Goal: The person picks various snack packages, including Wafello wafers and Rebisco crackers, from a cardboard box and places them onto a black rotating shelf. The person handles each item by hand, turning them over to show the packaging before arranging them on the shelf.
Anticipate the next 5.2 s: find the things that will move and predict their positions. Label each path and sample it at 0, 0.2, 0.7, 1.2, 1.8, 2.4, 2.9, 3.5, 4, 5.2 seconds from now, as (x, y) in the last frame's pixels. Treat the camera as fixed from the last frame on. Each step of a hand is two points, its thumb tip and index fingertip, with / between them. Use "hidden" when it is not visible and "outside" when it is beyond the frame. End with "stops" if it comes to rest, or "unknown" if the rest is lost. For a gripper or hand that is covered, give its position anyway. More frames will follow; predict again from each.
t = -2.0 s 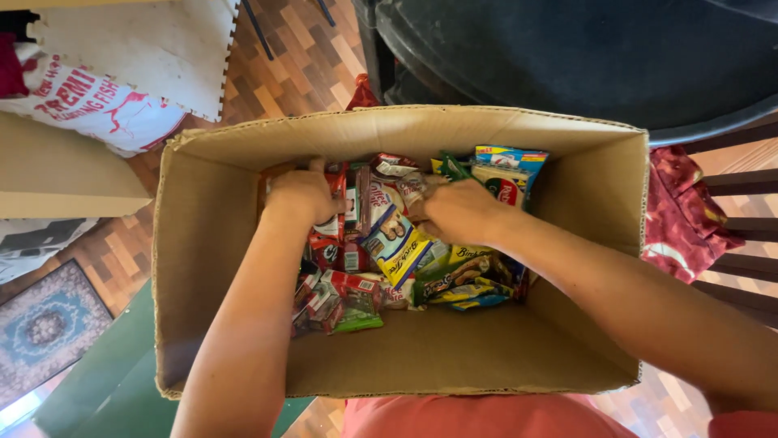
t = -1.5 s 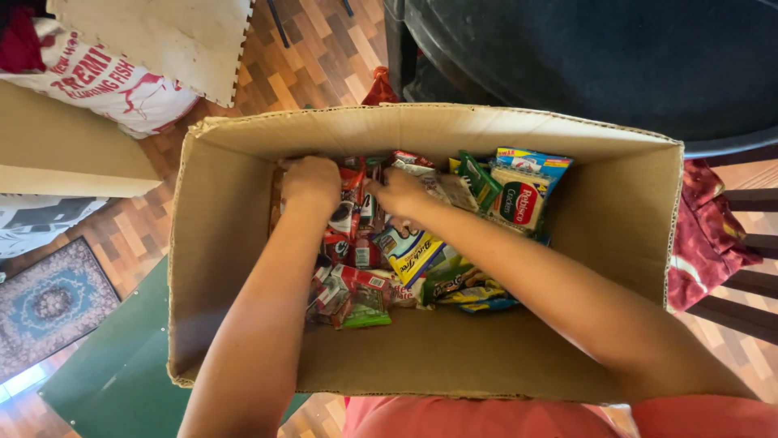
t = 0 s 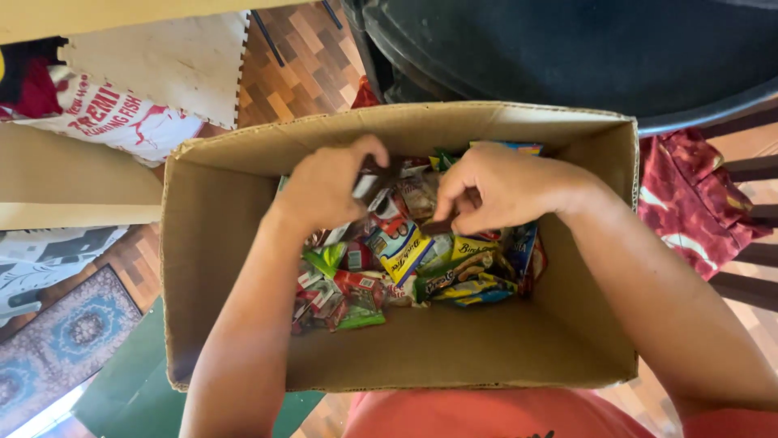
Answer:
brown chocolate Wafello pack: (440, 224) (435, 224) (444, 206) (434, 220) (468, 163) (453, 193) (454, 188) (459, 194) (455, 190) (449, 200)
second brown chocolate Wafello pack: (374, 183) (411, 172) (425, 246) stops
left hand: (361, 207)/(379, 160) (385, 201)/(423, 141) (397, 240)/(420, 182) (385, 166)/(387, 143) (424, 234)/(434, 195) (389, 202)/(392, 176) (356, 133)/(387, 157) (361, 142)/(389, 178) (358, 127)/(403, 162) (396, 167)/(403, 154)
right hand: (460, 231)/(444, 222) (456, 229)/(441, 222) (450, 194)/(442, 189) (502, 189)/(484, 171) (484, 203)/(468, 179) (528, 164)/(499, 147) (558, 131)/(510, 146) (569, 137)/(527, 157) (548, 121)/(495, 144) (499, 176)/(477, 140)

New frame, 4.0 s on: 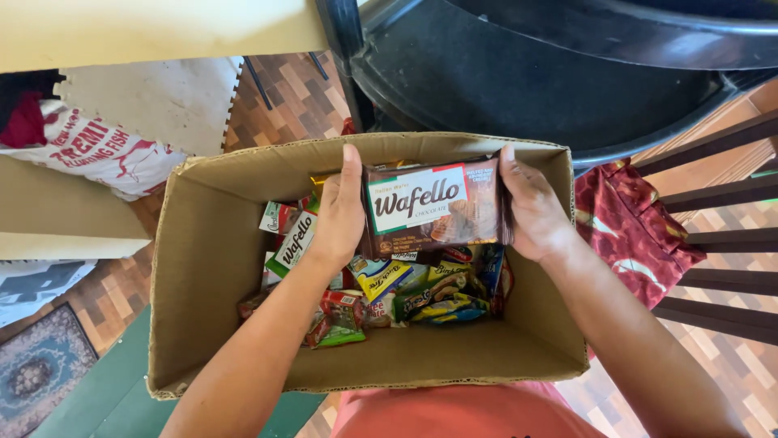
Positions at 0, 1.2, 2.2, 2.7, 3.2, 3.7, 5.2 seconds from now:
brown chocolate Wafello pack: (434, 208) (429, 217) (433, 224) (430, 219) (421, 225) (431, 207) (430, 221)
left hand: (348, 152)/(388, 184) (381, 188)/(388, 178) (388, 212)/(393, 189) (392, 212)/(391, 173) (390, 194)/(379, 155) (408, 249)/(419, 214) (405, 228)/(415, 200)
right hand: (511, 149)/(467, 169) (470, 194)/(452, 166) (462, 206)/(455, 180) (471, 185)/(464, 176) (458, 216)/(450, 202) (451, 232)/(439, 213) (452, 216)/(440, 194)

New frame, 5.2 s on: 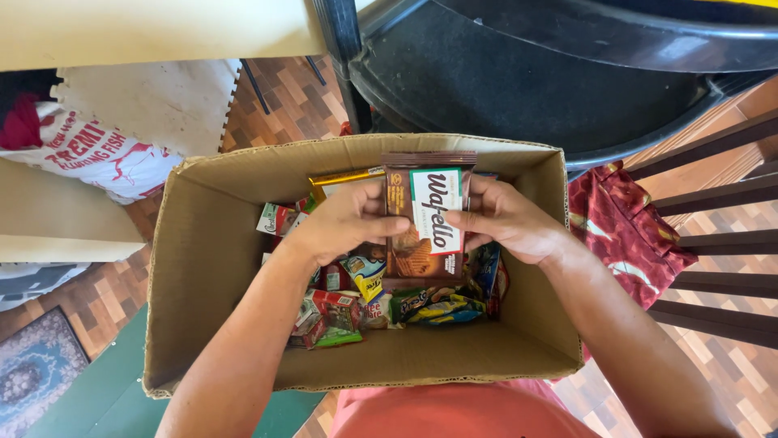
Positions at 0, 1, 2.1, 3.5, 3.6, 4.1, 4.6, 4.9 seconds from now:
brown chocolate Wafello pack: (428, 220) (426, 227) (437, 253) (443, 177) (443, 175) (434, 205) (433, 216) (437, 223)
left hand: (403, 227)/(413, 199) (408, 214)/(414, 204) (412, 224)/(413, 216) (390, 196)/(391, 176) (393, 201)/(391, 180) (397, 211)/(410, 183) (398, 205)/(410, 176) (401, 199)/(413, 162)
right hand: (450, 215)/(437, 194) (456, 198)/(441, 184) (444, 240)/(429, 232) (548, 159)/(480, 123) (512, 184)/(465, 152) (483, 177)/(455, 164) (470, 191)/(452, 187) (465, 194)/(452, 180)

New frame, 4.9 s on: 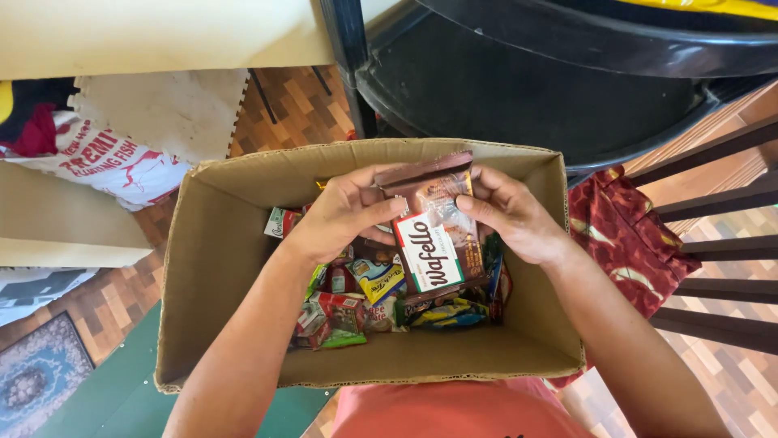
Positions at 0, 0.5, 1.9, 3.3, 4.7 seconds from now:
brown chocolate Wafello pack: (435, 229) (444, 207) (419, 205) (611, 169) outside
left hand: (400, 205)/(411, 170) (406, 279)/(422, 230) (349, 218)/(360, 160) (533, 217)/(536, 126) (693, 121)/(738, 41)
right hand: (463, 200)/(450, 186) (480, 180)/(470, 158) (470, 217)/(455, 195) (580, 277)/(681, 176) (759, 50)/outside

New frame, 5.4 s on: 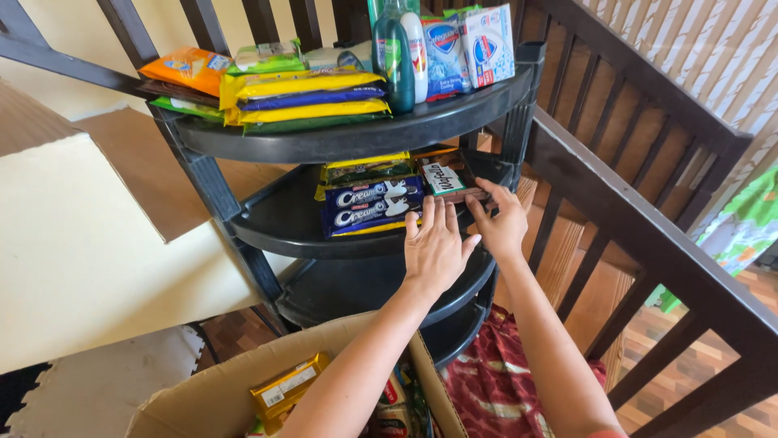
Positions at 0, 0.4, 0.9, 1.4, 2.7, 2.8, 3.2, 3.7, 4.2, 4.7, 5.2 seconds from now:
yellow Wafello pack: (289, 388) (289, 388) (289, 388) (289, 388) (289, 388) (289, 388) (283, 386) (293, 387) (259, 349) (284, 366) (267, 367)
left hand: (477, 236)/(445, 200) (476, 238)/(443, 197) (465, 224)/(442, 194) (461, 221)/(446, 190) (310, 401)/(305, 391) (304, 409)/(299, 402) (278, 423)/(268, 421) (293, 424)/(281, 416) (300, 383)/(287, 386) (307, 368)/(302, 374) (295, 384)/(298, 388)
right hand: (467, 199)/(478, 180) (470, 197)/(475, 177) (478, 197)/(481, 180) (475, 192)/(477, 177) (363, 375)/(345, 357) (365, 384)/(349, 365) (347, 400)/(343, 382) (368, 389)/(363, 369) (353, 384)/(376, 383) (353, 388)/(345, 394) (337, 396)/(324, 389)

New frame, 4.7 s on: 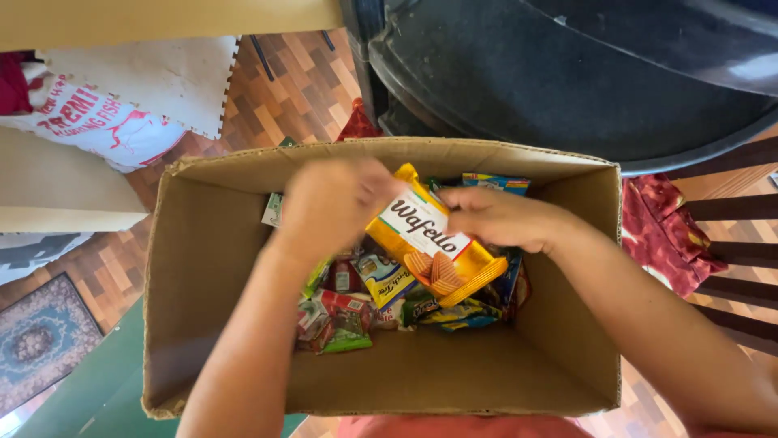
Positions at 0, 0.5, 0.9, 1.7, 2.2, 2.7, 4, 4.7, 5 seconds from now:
yellow Wafello pack: (428, 236) (416, 247) (410, 228) (414, 208) (408, 211) (432, 207) (547, 199) (511, 227) (510, 240)
left hand: (403, 192)/(388, 192) (379, 207)/(376, 207) (359, 189)/(352, 191) (345, 218)/(340, 195) (376, 218)/(371, 199) (412, 289)/(392, 163) (429, 266)/(401, 152) (441, 249)/(447, 210) (457, 254)/(446, 186)
right hand: (445, 231)/(426, 228) (438, 249)/(411, 223) (444, 196)/(429, 216) (470, 169)/(455, 168) (470, 136)/(444, 158) (457, 168)/(446, 166) (516, 241)/(525, 164) (506, 240)/(495, 201) (508, 237)/(504, 205)

